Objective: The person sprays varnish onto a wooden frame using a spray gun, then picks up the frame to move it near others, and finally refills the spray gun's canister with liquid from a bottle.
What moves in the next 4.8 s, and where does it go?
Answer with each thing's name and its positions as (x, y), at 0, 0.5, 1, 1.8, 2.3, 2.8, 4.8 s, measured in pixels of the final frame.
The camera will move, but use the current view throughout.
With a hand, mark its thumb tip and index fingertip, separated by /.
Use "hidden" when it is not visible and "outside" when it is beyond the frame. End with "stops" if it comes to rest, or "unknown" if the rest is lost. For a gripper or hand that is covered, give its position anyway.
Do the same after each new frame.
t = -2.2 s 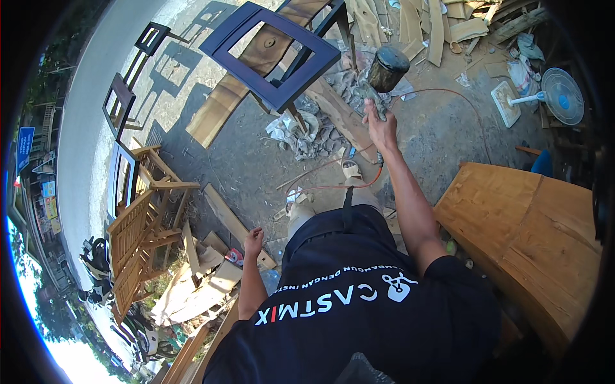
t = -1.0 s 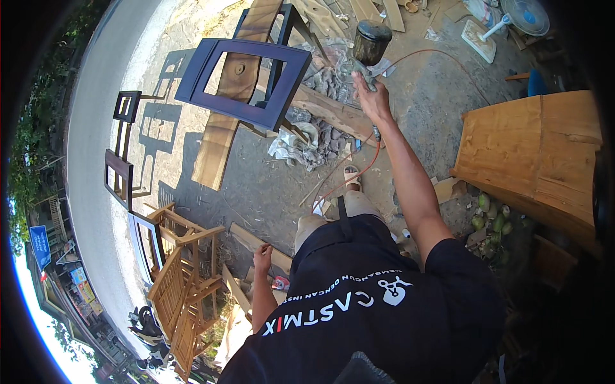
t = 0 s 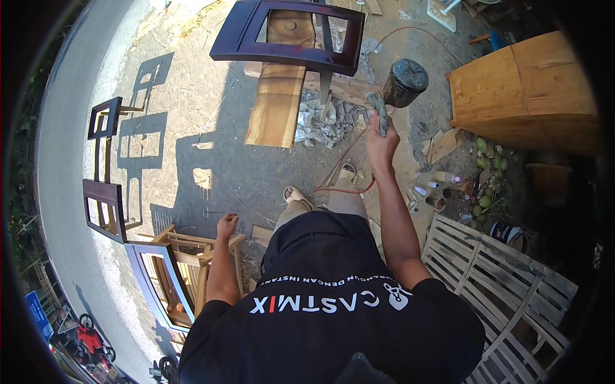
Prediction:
spray gun with canister: (394, 94) (285, 62) (209, 54) (361, 83) (323, 75) (222, 57) (206, 52)
left hand: (237, 216)/(235, 214) (250, 237)/(249, 235) (252, 243)/(252, 241) (245, 224)/(245, 222) (246, 227)/(246, 225) (251, 237)/(251, 235) (143, 156)/(144, 157)
right hand: (373, 112)/(375, 115) (271, 89)/(281, 89) (203, 84)/(223, 86) (338, 99)/(346, 105) (307, 98)/(316, 103) (218, 84)/(235, 81) (186, 71)/(200, 77)

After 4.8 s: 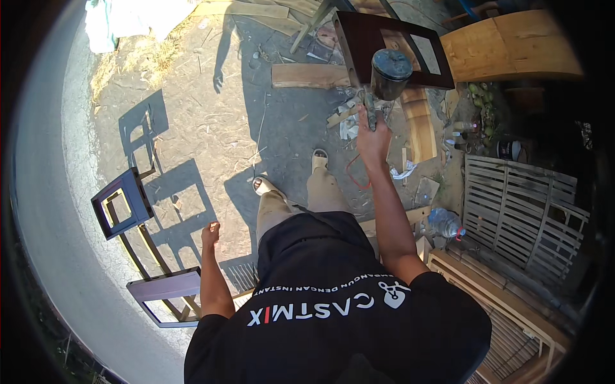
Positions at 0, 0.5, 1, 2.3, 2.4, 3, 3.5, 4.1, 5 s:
spray gun with canister: (381, 86) (352, 6) (373, 71) (337, 113) (346, 114) (336, 103) (320, 18) (327, 7) (412, 17)
left hand: (219, 222)/(218, 222) (216, 200)/(217, 199) (181, 187)/(184, 185) (157, 68)/(159, 69) (165, 59)/(167, 60) (174, 73)/(176, 73) (163, 84)/(165, 85) (188, 35)/(190, 36) (192, 38)/(195, 40)
right hand: (360, 108)/(368, 113) (329, 24)/(341, 38) (342, 78)/(352, 94) (308, 92)/(309, 106) (317, 93)/(316, 106) (303, 90)/(300, 100) (288, 19)/(292, 31) (293, 5)/(301, 18) (387, 7)/(379, 26)

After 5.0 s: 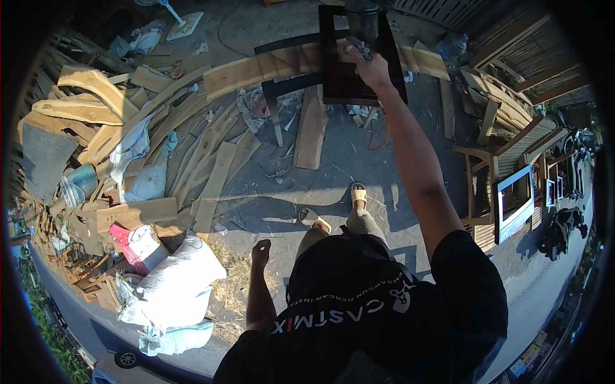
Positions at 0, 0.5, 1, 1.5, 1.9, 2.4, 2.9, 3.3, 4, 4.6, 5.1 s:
spray gun with canister: (361, 31) (414, 63) (410, 60) (423, 32) (453, 94) (503, 138) (507, 130) (511, 105) (496, 93) (478, 98) (475, 101)
left hand: (269, 242)/(269, 240) (264, 234)/(263, 232) (266, 234)/(266, 232) (296, 227)/(295, 225) (322, 218)/(319, 218) (344, 174)/(339, 176) (417, 145)/(407, 146) (448, 130)/(442, 127) (447, 111)/(440, 106) (457, 115)/(440, 113) (459, 110)/(445, 110)
right hand: (347, 49)/(357, 63) (397, 80)/(406, 91) (397, 75)/(402, 82) (415, 47)/(414, 54) (449, 110)/(440, 124) (490, 143)/(485, 145) (497, 131)/(493, 134) (501, 104)/(497, 104) (489, 88)/(487, 90) (470, 92)/(469, 99) (467, 96)/(466, 100)

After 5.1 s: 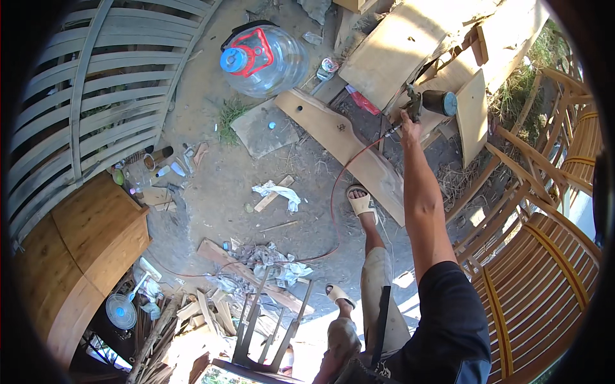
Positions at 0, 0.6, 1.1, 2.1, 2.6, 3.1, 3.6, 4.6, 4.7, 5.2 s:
dark varnished wooden frame: (252, 374) (252, 374) (252, 374) (252, 374) (252, 374) (259, 366) (259, 360) outside outside outside
left hand: (347, 351)/(337, 345) (348, 345)/(341, 336) (356, 341)/(351, 333) (359, 357)/(365, 348) outside/(306, 373) (295, 381)/(294, 367) (287, 377)/(286, 364) outside outside outside
right hand: (401, 110)/(405, 110) (403, 106)/(405, 113) (411, 121)/(414, 125) (258, 279)/(271, 271) (198, 355)/(202, 341) (202, 345)/(216, 335) (199, 344)/(212, 333) outside/(221, 373) outside/(229, 382) outside

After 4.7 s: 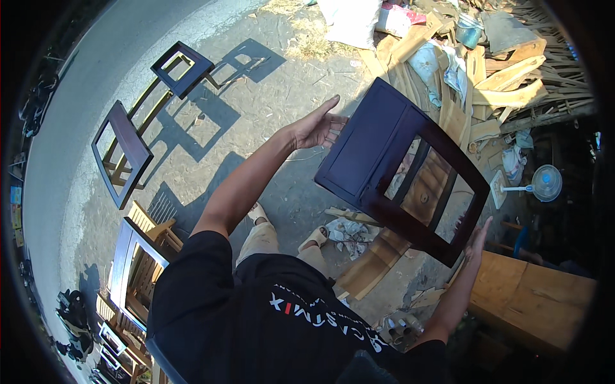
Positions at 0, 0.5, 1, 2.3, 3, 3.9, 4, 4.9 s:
dark varnished wooden frame: (406, 171) (303, 93) (192, 46) (148, 95) (148, 110) stops
left hand: (337, 96)/(353, 125) (160, 67)/(221, 73) (93, 88)/(135, 69) (158, 146)/(169, 134) (163, 149)/(176, 144) (163, 143)/(175, 138) (163, 143)/(175, 137) (194, 121)/(210, 119)
right hand: (494, 218)/(465, 215) (455, 116)/(419, 130) outside/(287, 28) (126, 76)/(142, 73) (127, 97)/(142, 96) (130, 97)/(141, 95) (130, 96)/(140, 95) (166, 53)/(173, 49)

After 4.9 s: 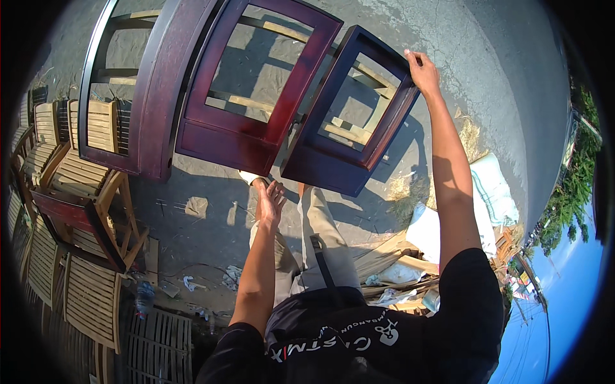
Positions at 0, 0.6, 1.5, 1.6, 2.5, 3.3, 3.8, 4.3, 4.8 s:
dark varnished wooden frame: (353, 110) (353, 112) outside outside (467, 317) outside (234, 358) (227, 333) (264, 339)
left hand: (259, 182)/(275, 181) (274, 175)/(292, 163) outside/(321, 372) outside/(317, 383) outside outside outside (235, 381)/(235, 367) (246, 372)/(251, 363)
right hand: (406, 51)/(413, 55) (395, 39)/(404, 50) (534, 360)/(546, 328) (532, 354)/(539, 324) (492, 242)/(472, 223) (523, 177)/(464, 163) (210, 336)/(205, 285) (198, 349)/(204, 339) (271, 349)/(272, 343)

